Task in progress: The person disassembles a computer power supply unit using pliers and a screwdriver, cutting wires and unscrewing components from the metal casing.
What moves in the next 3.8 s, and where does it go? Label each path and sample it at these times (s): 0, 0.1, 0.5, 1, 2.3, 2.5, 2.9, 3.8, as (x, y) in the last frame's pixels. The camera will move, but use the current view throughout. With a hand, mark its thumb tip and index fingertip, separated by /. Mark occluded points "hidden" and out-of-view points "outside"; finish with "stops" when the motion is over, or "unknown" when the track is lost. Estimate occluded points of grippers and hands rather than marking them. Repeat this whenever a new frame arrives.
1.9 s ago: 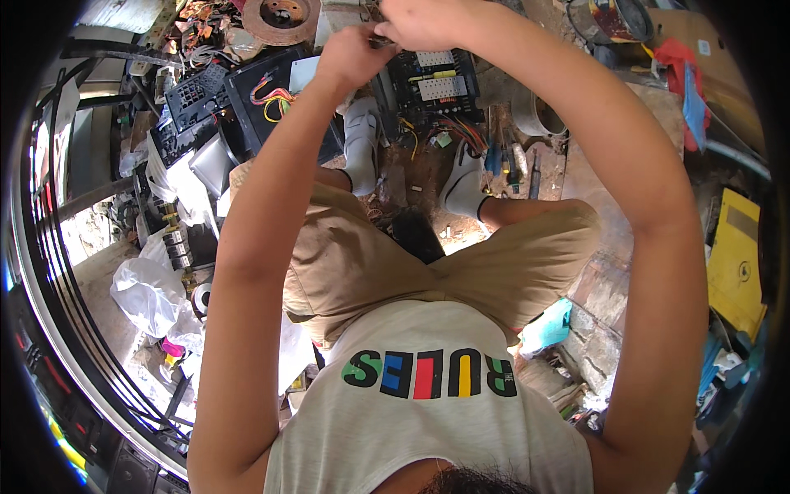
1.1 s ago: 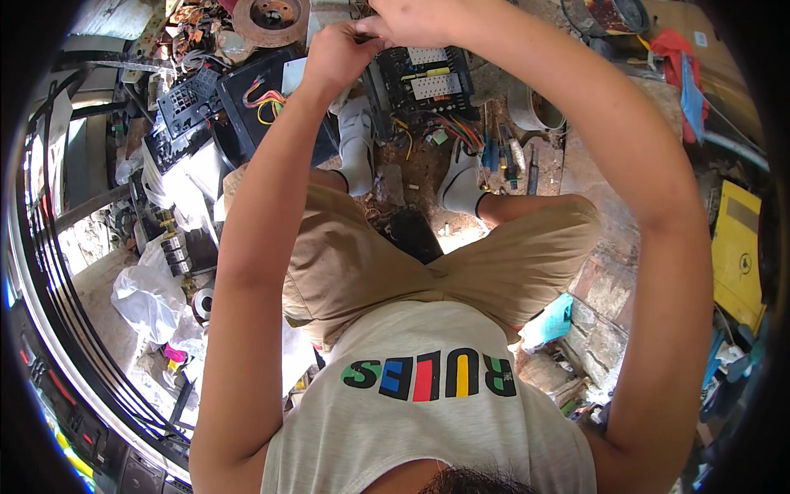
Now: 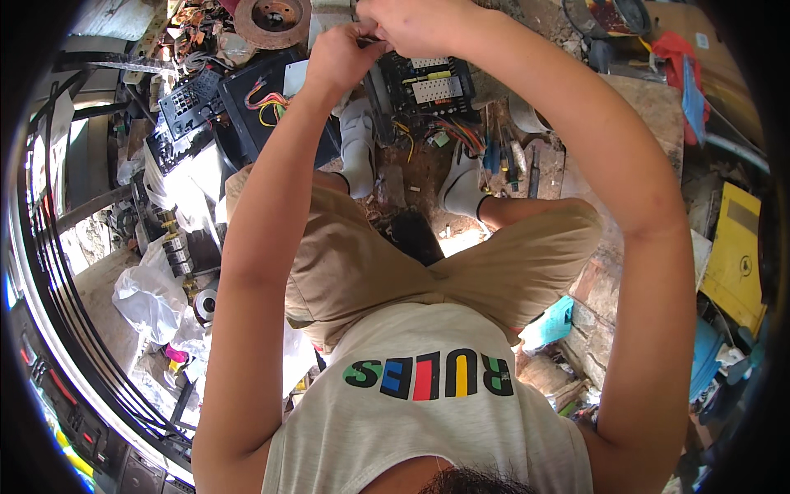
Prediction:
left hand: (386, 47)/(376, 35) (384, 46)/(373, 35) (387, 48)/(374, 35) (384, 48)/(382, 36) (388, 62)/(363, 32) (386, 53)/(364, 20) (387, 44)/(380, 26) (386, 38)/(376, 28)
right hand: (369, 34)/(380, 22) (370, 32)/(381, 23) (378, 32)/(387, 20) (384, 33)/(365, 14) (393, 46)/(392, 36) (389, 35)/(399, 20) (393, 34)/(379, 28) (391, 34)/(398, 25)

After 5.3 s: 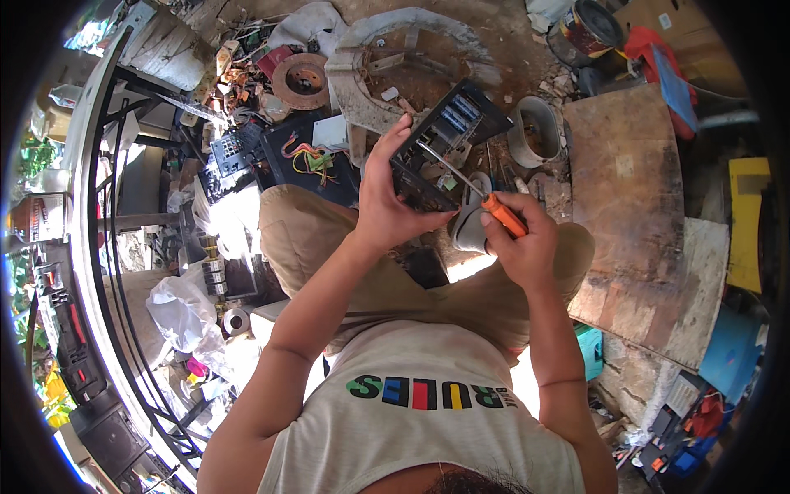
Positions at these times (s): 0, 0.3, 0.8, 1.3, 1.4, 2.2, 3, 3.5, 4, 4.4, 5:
black open power supply unit: (447, 142) (444, 149) (456, 160) (445, 159) (446, 160) (449, 160) (445, 157) (440, 163) (455, 173) (449, 185) (451, 191)
orange-handled screwdriver: (485, 199) (485, 204) (498, 220) (492, 210) (495, 213) (499, 202) (493, 193) (485, 192) (494, 166) (466, 157) (481, 159)
left hand: (450, 205)/(405, 127) (454, 212)/(405, 131) (461, 228)/(424, 160) (460, 218)/(407, 145) (459, 218)/(406, 144) (462, 216)/(410, 138) (462, 211)/(406, 135) (456, 212)/(403, 142) (468, 226)/(422, 146) (466, 227)/(427, 150) (466, 229)/(431, 153)
right hand: (493, 210)/(492, 192) (491, 219)/(490, 194) (514, 237)/(507, 227) (499, 228)/(507, 209) (500, 225)/(511, 205) (516, 215)/(523, 197) (504, 207)/(514, 186) (502, 206)/(510, 191) (471, 183)/(464, 173) (443, 165)/(450, 163) (449, 168)/(449, 164)

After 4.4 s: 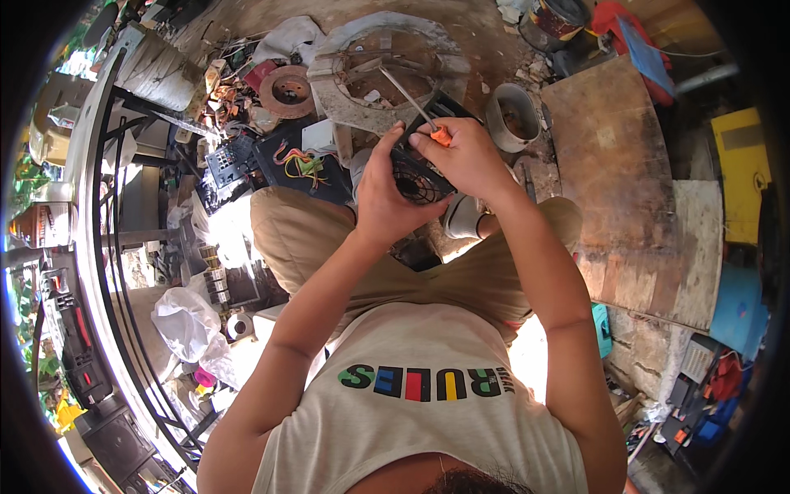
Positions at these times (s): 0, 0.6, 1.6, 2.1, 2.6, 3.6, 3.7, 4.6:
black open power supply unit: (423, 158) (426, 164) (427, 166) (430, 164) (429, 164) (426, 146) (424, 127) (412, 99)
orange-handled screwdriver: (436, 131) (451, 132) (455, 131) (458, 134) (454, 138) (447, 113) (443, 89) (397, 84)
left hand: (445, 196)/(399, 126) (445, 199)/(402, 129) (447, 200)/(405, 132) (447, 199)/(408, 131) (447, 200)/(408, 133) (445, 182)/(402, 113) (444, 157)/(398, 92) (414, 133)/(383, 86)
right hand: (415, 139)/(423, 139) (422, 143)/(422, 140) (424, 138)/(420, 142) (426, 141)/(422, 143) (425, 145)/(425, 146) (421, 124)/(421, 127) (417, 103)/(420, 105) (393, 94)/(400, 88)

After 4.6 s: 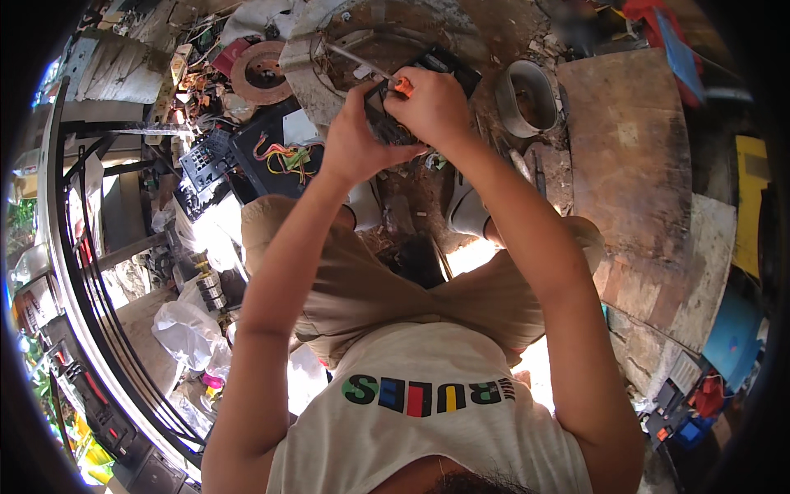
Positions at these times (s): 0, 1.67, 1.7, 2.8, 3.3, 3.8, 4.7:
black open power supply unit: (416, 101) (426, 99) (426, 99) (426, 98) (433, 101) stops
orange-handled screwdriver: (396, 82) (439, 148) (439, 148) (440, 146) (457, 148) (460, 143) (463, 146)
left hand: (419, 148)/(377, 84) (425, 144)/(385, 85) (426, 145)/(385, 85) (427, 149)/(387, 84) (447, 154)/(390, 97) stops
right hand: (391, 95)/(400, 86) (443, 167)/(443, 147) (443, 167)/(443, 146) (442, 156)/(452, 138) (480, 157)/(467, 166) (476, 152)/(466, 154) (472, 152)/(474, 130)

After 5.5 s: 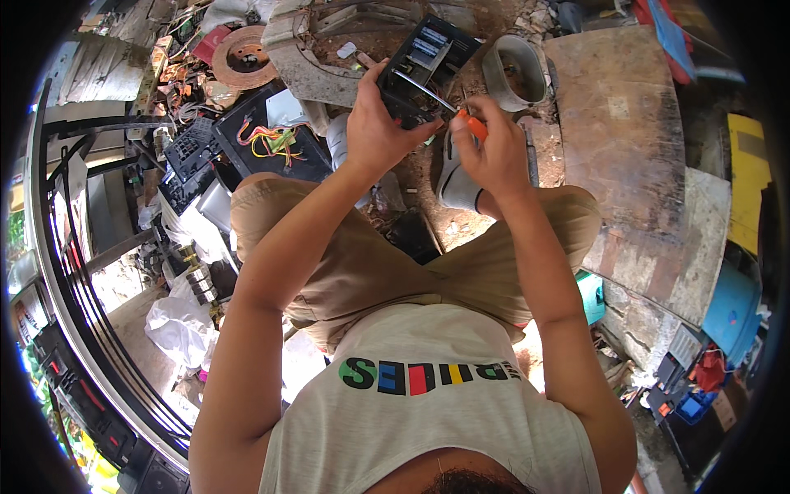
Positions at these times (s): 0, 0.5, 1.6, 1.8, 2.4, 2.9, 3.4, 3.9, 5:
orange-handled screwdriver: (458, 114) (458, 111) (431, 54) (438, 46) (444, 50) (558, 96) (509, 71) (478, 51) (472, 71)
left hand: (436, 124)/(384, 65) (438, 122)/(386, 63) (441, 123)/(390, 61) (443, 123)/(390, 61) (441, 124)/(388, 62) (424, 109)/(372, 38) (427, 70)/(405, 34) (426, 72)/(411, 36) (433, 71)/(416, 39)
right hand: (458, 125)/(466, 113) (454, 121)/(463, 99) (405, 68)/(409, 74) (410, 65)/(411, 73) (414, 74)/(420, 69) (550, 110)/(547, 85) (513, 89)/(504, 66) (468, 51)/(468, 30) (466, 80)/(478, 60)

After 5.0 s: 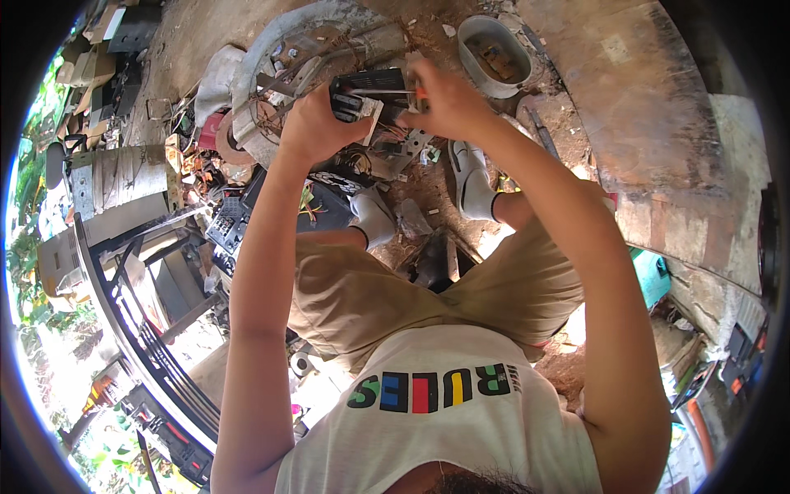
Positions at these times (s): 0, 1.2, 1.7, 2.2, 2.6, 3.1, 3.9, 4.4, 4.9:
right hand: (413, 105)/(417, 78) (424, 104)/(418, 91) (425, 104)/(417, 93) (431, 94)/(417, 96) (433, 97)/(413, 113) (426, 114)/(413, 97) (426, 101)/(417, 81) (427, 108)/(416, 88) (429, 105)/(422, 97)

